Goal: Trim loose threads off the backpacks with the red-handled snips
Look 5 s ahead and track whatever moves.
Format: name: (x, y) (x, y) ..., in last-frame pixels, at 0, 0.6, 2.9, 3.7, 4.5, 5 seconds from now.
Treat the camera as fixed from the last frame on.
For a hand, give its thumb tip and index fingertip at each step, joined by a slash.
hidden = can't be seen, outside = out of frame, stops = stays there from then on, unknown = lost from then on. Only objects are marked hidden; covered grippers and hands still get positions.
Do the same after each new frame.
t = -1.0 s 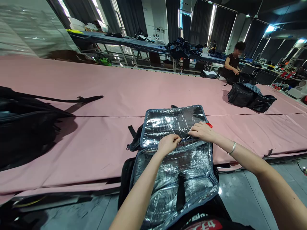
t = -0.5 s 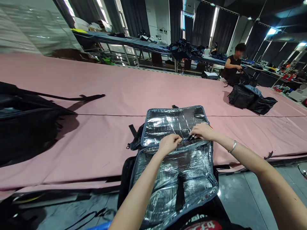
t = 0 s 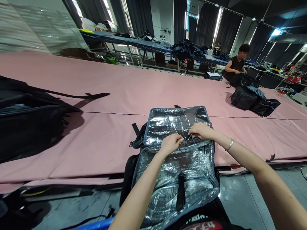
black backpack with silver lining: (176, 163) (175, 161) (187, 152) (188, 162) (190, 168) (185, 166)
red-handled snips: (191, 135) (197, 134) (233, 162) (219, 150) (194, 152) (190, 143)
left hand: (182, 139)/(182, 142) (183, 139)/(185, 139) (134, 175)/(132, 176) (167, 153)/(163, 152) (161, 151)/(154, 158) (169, 152)/(170, 148)
right hand: (192, 136)/(189, 136) (199, 135)/(196, 133) (227, 163)/(227, 155) (214, 148)/(212, 145) (197, 151)/(191, 153) (189, 146)/(189, 149)

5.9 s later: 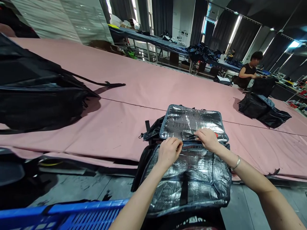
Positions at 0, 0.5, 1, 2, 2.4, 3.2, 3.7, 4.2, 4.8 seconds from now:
black backpack with silver lining: (188, 157) (188, 158) (188, 158) (185, 163) (185, 165) (185, 168) (185, 169) (185, 165) (186, 164)
red-handled snips: (198, 137) (198, 136) (207, 134) (212, 135) (219, 143) (206, 147) (210, 146) (216, 145) (213, 145)
left hand: (181, 144)/(182, 145) (181, 144)/(182, 145) (181, 145)/(182, 146) (197, 141)/(196, 146) (197, 143)/(196, 147) (196, 147)/(195, 152) (197, 146)/(196, 151) (198, 145)/(198, 147) (205, 151)/(203, 154)
right hand: (196, 137)/(194, 135) (193, 138)/(188, 139) (201, 138)/(200, 132) (210, 141)/(210, 136) (214, 145)/(212, 144) (207, 149)/(206, 145) (210, 148)/(209, 147) (218, 147)/(211, 146) (211, 146)/(211, 145)

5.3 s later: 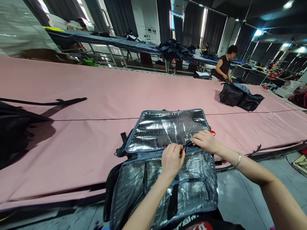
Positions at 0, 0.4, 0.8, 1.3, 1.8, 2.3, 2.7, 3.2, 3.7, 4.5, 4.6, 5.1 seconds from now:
black backpack with silver lining: (166, 167) (167, 166) (169, 158) (168, 159) (167, 162) (167, 162) (167, 160) (169, 158) (166, 158) (163, 167) stops
red-handled snips: (193, 142) (197, 137) (190, 132) (187, 132) (187, 136) (188, 139) (191, 135) (192, 140) (192, 141) (195, 155) (194, 156) (195, 160)
left hand: (183, 149)/(183, 152) (182, 154)/(183, 155) (176, 154)/(179, 149) (171, 142)/(170, 141) (178, 144)/(177, 146) (177, 144)/(177, 146) (179, 146)/(178, 148) (171, 134)/(172, 134) (172, 141)/(174, 140) (180, 153)/(181, 162) stops
right hand: (193, 142)/(192, 142) (192, 141)/(191, 135) (187, 134)/(187, 132) (185, 133)/(184, 132) (185, 137)/(184, 135) (186, 140)/(187, 139) (189, 136)/(189, 134) (189, 141)/(187, 138) (187, 136)/(187, 142) (188, 150)/(191, 158) (188, 152)/(189, 158) (191, 161)/(192, 159)

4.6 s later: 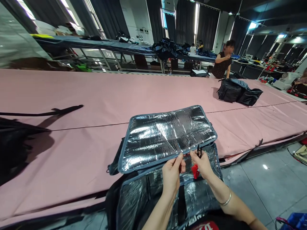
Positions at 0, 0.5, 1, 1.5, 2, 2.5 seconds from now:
left hand: (184, 155)/(185, 162) (184, 156)/(185, 164) (185, 155)/(186, 157) stops
right hand: (191, 152)/(193, 158) (195, 161)/(196, 159) (197, 159)/(198, 158) (198, 159)/(198, 158) (194, 161)/(193, 158) (197, 159)/(197, 157)

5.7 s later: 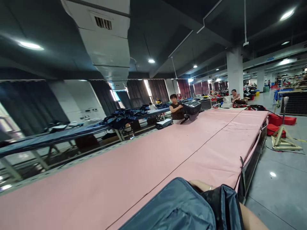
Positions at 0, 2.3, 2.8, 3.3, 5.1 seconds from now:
red-handled snips: hidden hidden hidden (225, 203) (171, 160)

